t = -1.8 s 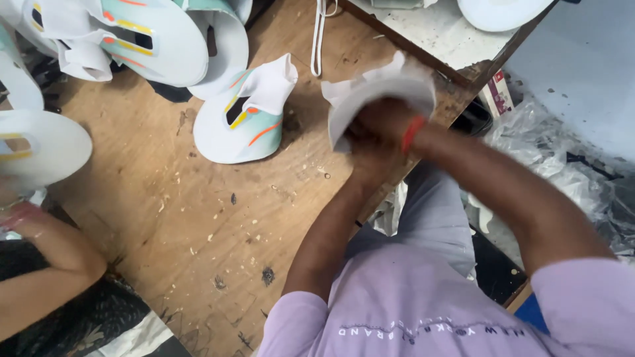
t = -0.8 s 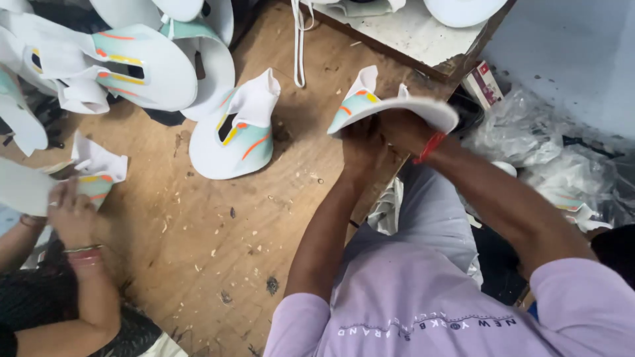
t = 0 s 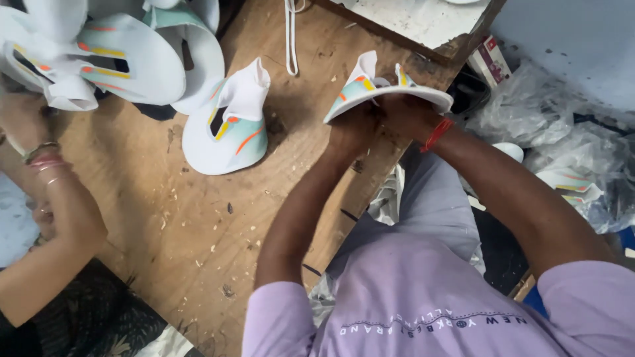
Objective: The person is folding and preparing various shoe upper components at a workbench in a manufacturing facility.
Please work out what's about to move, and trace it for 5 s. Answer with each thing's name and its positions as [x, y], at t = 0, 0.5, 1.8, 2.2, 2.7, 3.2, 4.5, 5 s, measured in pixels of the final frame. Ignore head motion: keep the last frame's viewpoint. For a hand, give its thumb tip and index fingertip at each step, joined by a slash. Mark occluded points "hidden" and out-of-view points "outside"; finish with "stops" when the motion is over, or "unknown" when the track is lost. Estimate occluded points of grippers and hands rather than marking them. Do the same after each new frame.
white and mint shoe upper: [382, 94] [354, 69] [351, 92] [364, 80] [369, 87] [377, 116] [348, 102] [338, 115]
left hand: [382, 117]/[375, 104] [352, 105]/[357, 87] [348, 119]/[346, 102] [362, 98]/[361, 83] [359, 90]/[359, 81] [387, 111]/[387, 99] [360, 99]/[362, 83] [357, 119]/[357, 94]
right hand: [376, 108]/[372, 95] [388, 133]/[366, 109] [369, 125]/[363, 106] [383, 118]/[370, 99] [381, 121]/[369, 99] [375, 121]/[367, 92] [367, 138]/[363, 101] [374, 120]/[367, 98]

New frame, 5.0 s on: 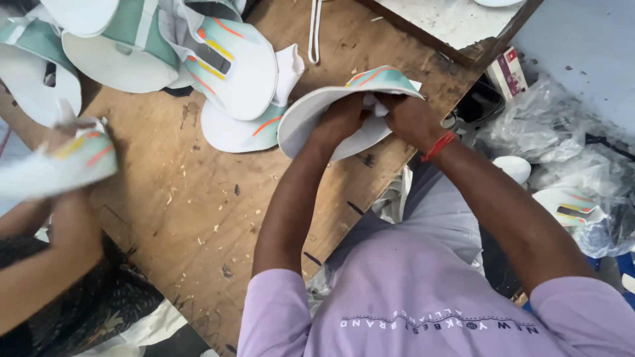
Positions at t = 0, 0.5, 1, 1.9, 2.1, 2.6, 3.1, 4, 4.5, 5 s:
white and mint shoe upper: [347, 107] [349, 113] [353, 109] [356, 106] [359, 106] [355, 106] [353, 104] [361, 78] [405, 99] [407, 104]
left hand: [366, 114]/[369, 88] [371, 101]/[371, 86] [364, 106]/[368, 94] [372, 100]/[376, 84] [371, 102]/[374, 84] [363, 112]/[363, 95] [361, 126]/[358, 108] [369, 111]/[348, 86] [370, 115]/[367, 86] [356, 118]/[366, 94]
right hand: [383, 115]/[378, 92] [387, 117]/[374, 104] [380, 109]/[375, 97] [391, 112]/[382, 98] [395, 123]/[390, 104] [369, 142]/[371, 105] [372, 121]/[370, 111] [387, 135]/[390, 137] [376, 106]/[373, 92] [366, 117]/[378, 98]

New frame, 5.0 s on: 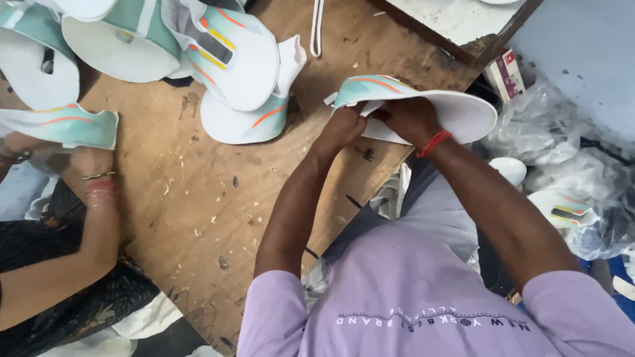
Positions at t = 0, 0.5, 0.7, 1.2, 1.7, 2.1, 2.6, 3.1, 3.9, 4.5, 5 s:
white and mint shoe upper: [415, 105] [414, 101] [414, 101] [418, 106] [421, 95] [392, 104] [465, 92] [474, 100] [479, 113] [464, 100] [451, 112]
left hand: [362, 118]/[373, 94] [365, 125]/[380, 100] [372, 128]/[382, 105] [394, 157]/[381, 113] [393, 174]/[391, 126] [405, 160]/[402, 121] [393, 176]/[386, 154] [434, 155]/[438, 120] [439, 141]/[433, 114] [462, 147]/[461, 107] [463, 198]/[466, 170]
right hand: [373, 117]/[386, 99] [386, 93]/[385, 83] [384, 100]/[377, 88] [392, 127]/[386, 108] [405, 102]/[398, 91] [345, 155]/[343, 128] [449, 133]/[452, 96] [468, 148]/[469, 109] [478, 129]/[477, 102] [490, 131]/[488, 96] [547, 116]/[517, 103]

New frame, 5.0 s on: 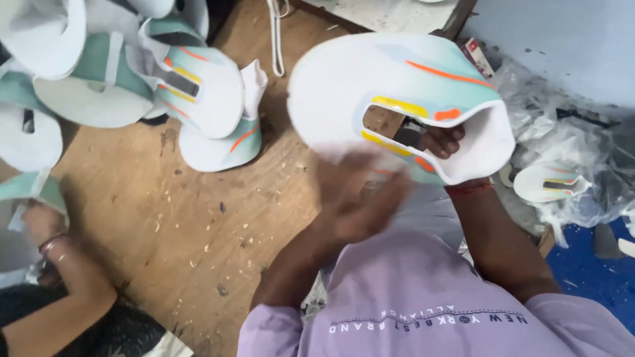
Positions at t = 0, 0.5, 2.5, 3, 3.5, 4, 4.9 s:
white and mint shoe upper: [402, 107] [385, 119] [434, 189] stops
white and mint shoe upper: hidden hidden [131, 58] [369, 117] [353, 111] [342, 109] [343, 97]
left hand: [409, 184]/[399, 158] [332, 146]/[270, 111] [7, 57]/outside [352, 159]/[372, 127] [363, 162]/[342, 126] [361, 138]/[345, 115] [351, 133]/[354, 109]
right hand: [488, 97]/[463, 90] [566, 118]/[543, 113] [529, 129]/[525, 135] [402, 128]/[395, 92] [388, 117]/[372, 103] [380, 113]/[360, 102] [378, 105]/[375, 95]

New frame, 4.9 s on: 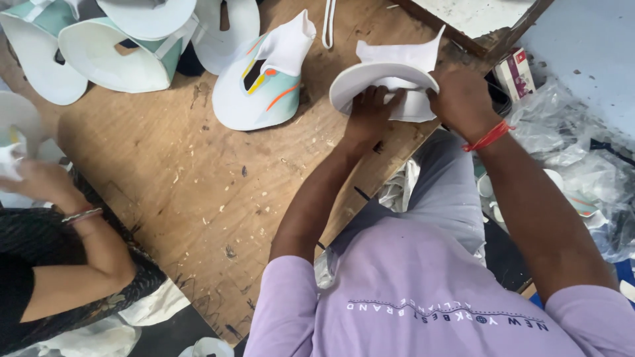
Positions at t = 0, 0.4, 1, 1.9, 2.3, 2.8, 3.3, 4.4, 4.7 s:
white and mint shoe upper: [387, 81] [392, 83] [408, 77] [468, 81] [431, 102] outside outside stops
white and mint shoe upper: [260, 82] [260, 82] [260, 82] [260, 82] [260, 82] [260, 82] [260, 82] [365, 74] [378, 86]
left hand: [390, 120]/[399, 95] [392, 114]/[393, 101] [381, 146]/[388, 122] [339, 153]/[344, 154] [339, 152]/[346, 153] [338, 154]/[345, 154] [261, 108]/[269, 109] [344, 140]/[340, 127] [347, 151]/[345, 139]
right hand: [429, 95]/[428, 83] [437, 99]/[424, 89] [441, 105]/[438, 82] [530, 86]/[531, 77] [488, 104]/[488, 103] outside [519, 148]/[506, 147] [473, 162]/[487, 136] [478, 154]/[528, 109]

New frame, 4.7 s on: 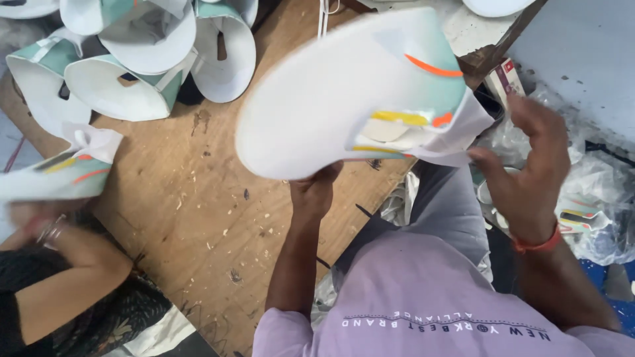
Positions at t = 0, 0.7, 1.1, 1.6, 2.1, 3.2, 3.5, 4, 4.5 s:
white and mint shoe upper: [357, 101] [375, 128] [373, 123] [338, 130] [412, 196] [357, 194] [353, 192] [349, 189] [319, 155]
left hand: [337, 164]/[334, 152] [380, 199]/[382, 166] [359, 195]/[365, 173] [372, 177]/[378, 160] [387, 181]/[390, 169] [398, 196]/[373, 138] [400, 193]/[378, 136] [373, 198]/[351, 158] [369, 166]/[351, 134]
right hand: [457, 158]/[498, 113] [443, 155]/[449, 119] [457, 165]/[457, 139] [476, 174]/[480, 166] [446, 159]/[454, 143] [420, 173]/[417, 165] [425, 160]/[413, 149] [411, 163]/[408, 156] [415, 161]/[390, 151]

